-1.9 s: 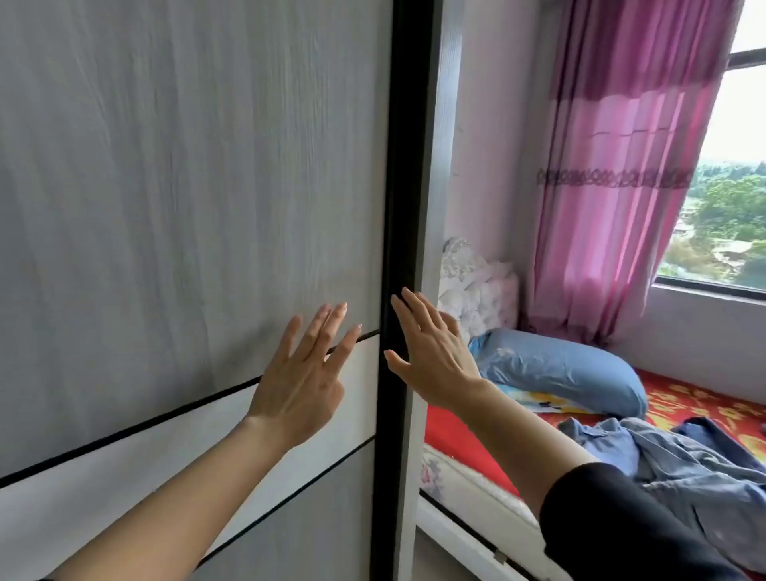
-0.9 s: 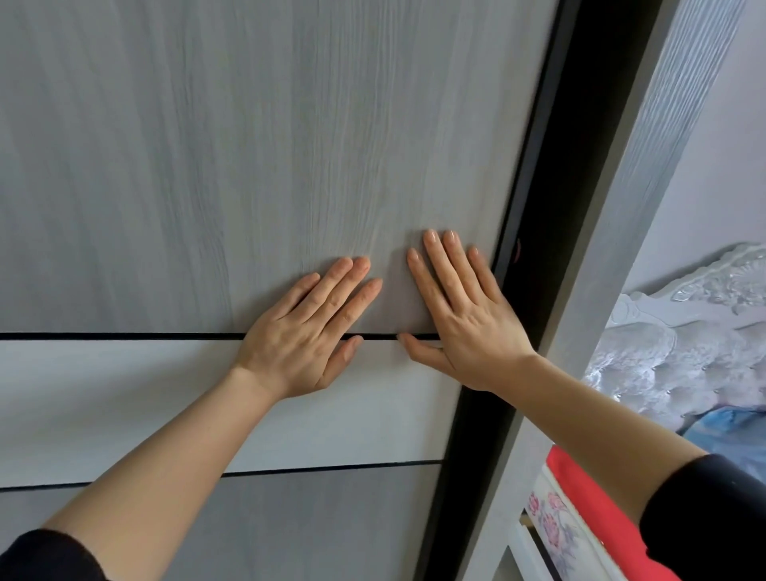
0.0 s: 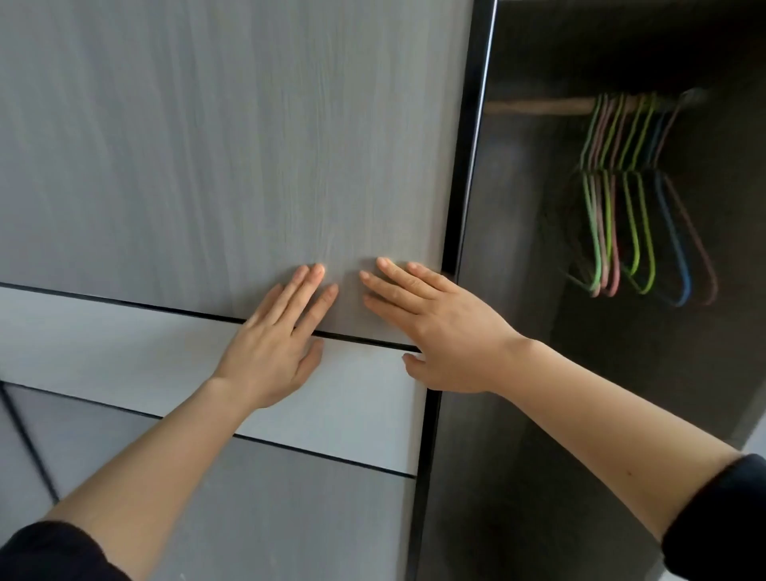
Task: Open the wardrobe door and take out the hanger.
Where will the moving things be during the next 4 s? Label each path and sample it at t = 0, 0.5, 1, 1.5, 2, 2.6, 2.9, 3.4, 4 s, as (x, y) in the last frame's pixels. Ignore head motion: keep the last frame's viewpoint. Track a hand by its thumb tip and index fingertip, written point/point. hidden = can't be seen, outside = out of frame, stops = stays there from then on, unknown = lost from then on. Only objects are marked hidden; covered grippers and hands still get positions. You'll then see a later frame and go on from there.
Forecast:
gray sliding wardrobe door with white band: (197, 276) (58, 255) outside outside outside hidden hidden hidden hidden
light green wire hanger: hidden hidden hidden hidden hidden (552, 203) (552, 203) (557, 206) (505, 211)
left hand: (319, 332)/(325, 278) (197, 318)/(181, 267) (95, 300)/(65, 252) (51, 289)/(5, 245) (86, 289)/(60, 229) (417, 230)/(416, 179) (498, 168)/(504, 115) (493, 142)/(501, 95) (495, 150)/(502, 92)
right hand: (401, 345)/(361, 285) (253, 317)/(213, 259) (135, 280)/(99, 226) (80, 265)/(52, 209) (159, 278)/(142, 227) (458, 242)/(463, 202) (552, 190)/(563, 163) (575, 163)/(573, 154) (530, 170)/(535, 182)

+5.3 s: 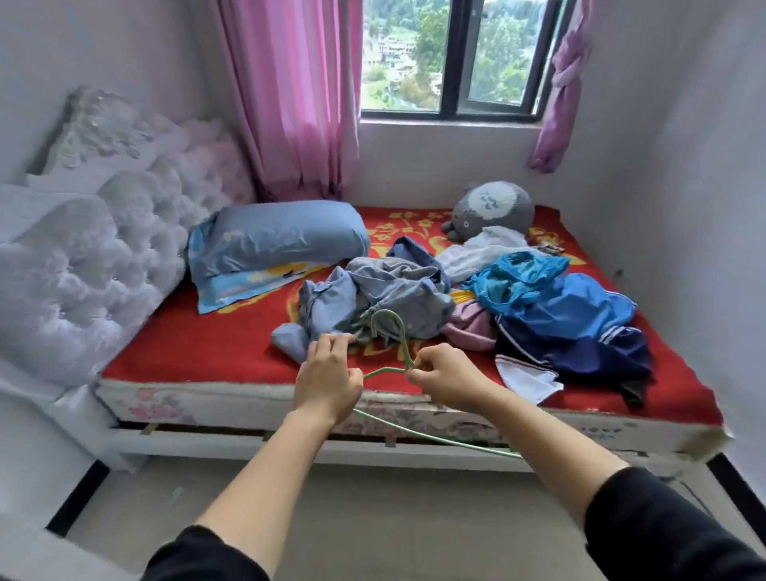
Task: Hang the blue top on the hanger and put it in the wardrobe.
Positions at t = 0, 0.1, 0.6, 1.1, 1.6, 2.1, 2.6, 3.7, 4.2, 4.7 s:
light green wire hanger: (413, 401) (444, 380) (540, 324) (581, 282) (580, 270) (575, 249) (573, 206) (586, 167) (587, 191) (556, 179)
turquoise blue sleeveless top: (515, 278) (515, 278) (515, 278) (515, 278) (515, 278) (534, 246) (540, 183) (524, 212) (518, 228) (528, 233)
left hand: (350, 367)/(349, 334) (386, 349)/(385, 322) (480, 293)/(480, 282) (526, 280)/(521, 277) (525, 284)/(525, 283) (552, 217)/(545, 220) (565, 117)/(571, 117) (530, 122)/(532, 124) (525, 142)/(526, 143) (538, 162)/(531, 169)
right hand: (407, 372)/(418, 385) (435, 353)/(454, 366) (537, 288)/(546, 298) (583, 259)/(583, 264) (585, 255)/(580, 251) (554, 234)/(567, 233) (555, 170)/(565, 180) (596, 130)/(595, 137) (588, 163)/(593, 165) (554, 153)/(558, 152)

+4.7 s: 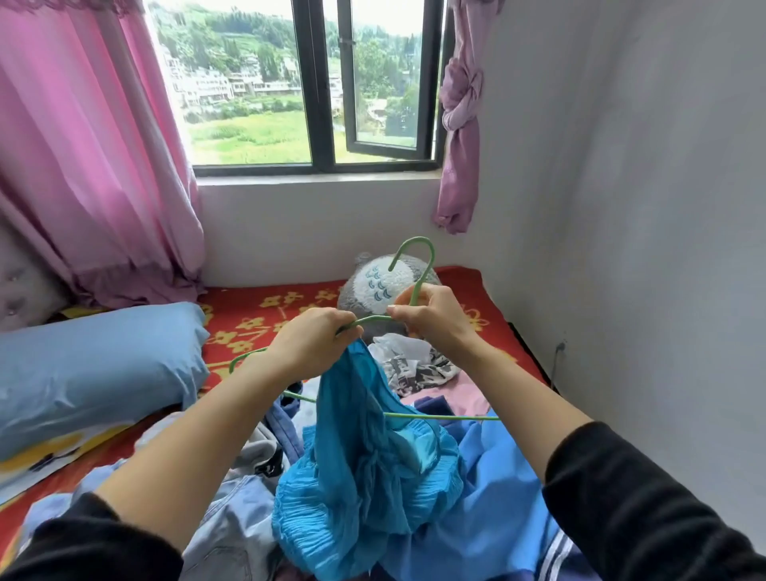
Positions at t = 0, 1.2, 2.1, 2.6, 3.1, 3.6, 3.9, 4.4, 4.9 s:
light green wire hanger: (401, 359) (325, 360) (279, 318) outside hidden hidden hidden hidden hidden
turquoise blue sleeveless top: (365, 467) (365, 460) (336, 450) (164, 529) hidden hidden hidden hidden hidden
left hand: (360, 326)/(347, 339) (292, 340)/(290, 353) (226, 296)/(228, 305) unknown
right hand: (387, 310)/(394, 307) (473, 377)/(474, 374) (348, 292)/(358, 266) outside unknown

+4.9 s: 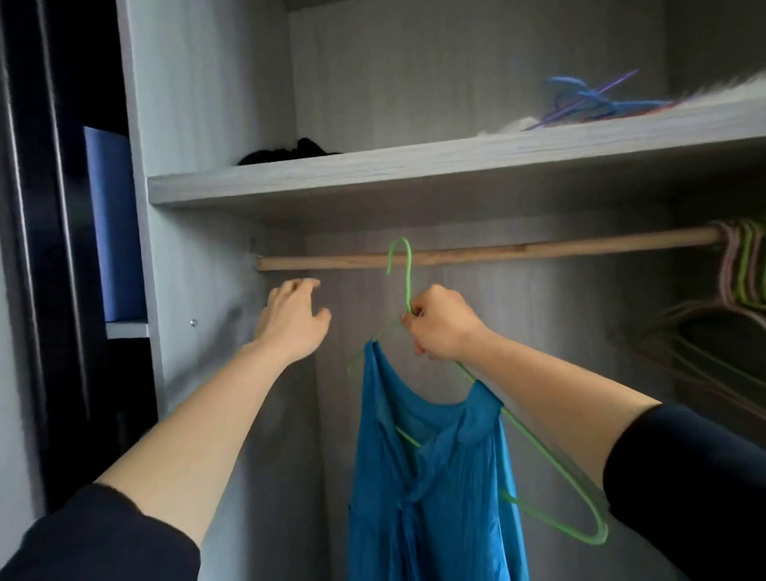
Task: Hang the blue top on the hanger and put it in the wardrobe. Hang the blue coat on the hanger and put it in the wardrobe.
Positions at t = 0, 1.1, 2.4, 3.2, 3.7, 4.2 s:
light green wire hanger: (431, 389) (267, 368) hidden hidden hidden hidden
turquoise blue sleeveless top: (431, 497) (288, 437) hidden hidden hidden hidden
pale pink wire hanger: (733, 347) hidden (737, 367) (680, 355) (726, 495) hidden
left hand: (323, 306)/(313, 279) (261, 269)/(273, 243) (579, 270)/(572, 232) (577, 276)/(576, 226) (604, 407)/(603, 371) outside
right hand: (412, 315)/(415, 334) (281, 304)/(280, 318) (703, 313)/(715, 281) (645, 293)/(647, 306) (696, 424)/(695, 447) unknown

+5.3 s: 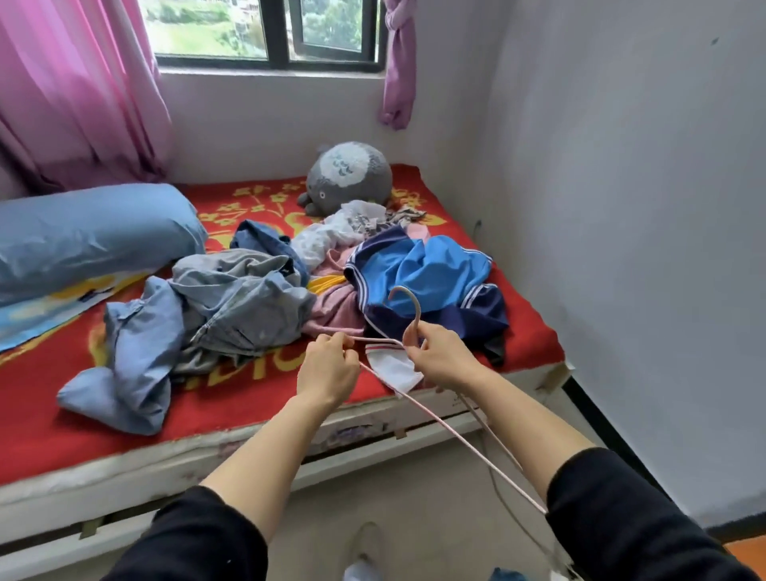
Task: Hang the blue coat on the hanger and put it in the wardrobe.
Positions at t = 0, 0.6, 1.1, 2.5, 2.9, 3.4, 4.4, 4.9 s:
pale pink wire hanger: (419, 377) (444, 260) (418, 258) (455, 133) outside (442, 129) (437, 159) (418, 174)
blue jacket with navy striped sleeves: (425, 285) (425, 285) (421, 288) (427, 221) (423, 124) (380, 215) (375, 230) (381, 243)
left hand: (346, 348)/(350, 344) (386, 271)/(383, 270) (361, 264)/(351, 267) (401, 109)/(407, 110) outside (381, 107)/(377, 113) (364, 107)/(361, 125) (389, 152)/(399, 144)
right hand: (410, 344)/(403, 346) (436, 250)/(432, 253) (408, 269)/(410, 268) (454, 139)/(451, 138) outside (417, 119)/(427, 114) (434, 141)/(433, 150) (411, 157)/(421, 153)

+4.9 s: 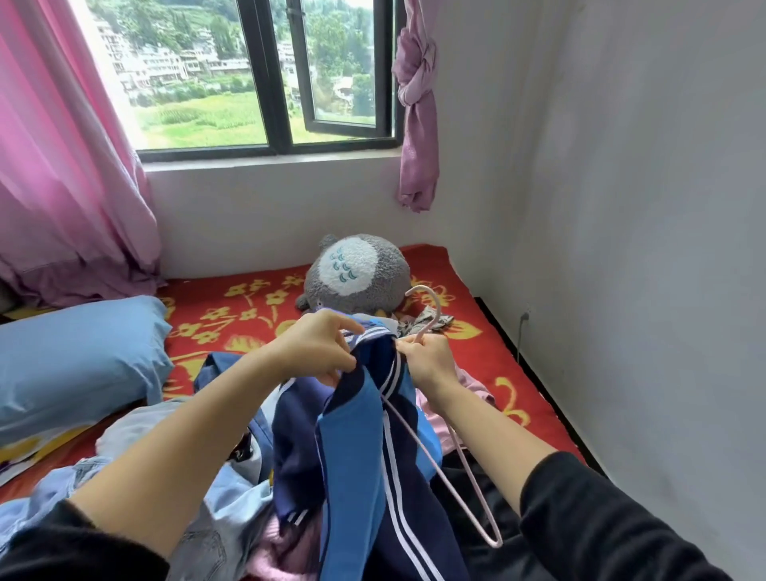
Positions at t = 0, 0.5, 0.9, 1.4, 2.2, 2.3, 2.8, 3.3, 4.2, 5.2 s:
pale pink wire hanger: (407, 389) (383, 413) (385, 427) (369, 427) (348, 363) (351, 359) (327, 308) (240, 240) hidden hidden
blue jacket with navy striped sleeves: (359, 455) (349, 462) (355, 471) (343, 487) (338, 459) (342, 458) (323, 421) (260, 444) hidden hidden
left hand: (348, 366)/(372, 339) (333, 349)/(330, 338) (351, 367)/(346, 357) (346, 362)/(298, 381) (314, 343)/(283, 354) (320, 332)/(294, 343) (286, 280)/(251, 320) (146, 180)/(54, 256) unknown
right hand: (398, 348)/(412, 355) (390, 383)/(378, 370) (355, 392)/(372, 390) (434, 389)/(434, 387) (501, 385)/(491, 388) (464, 360)/(451, 360) (371, 322)/(408, 336) (270, 178)/(285, 144) unknown

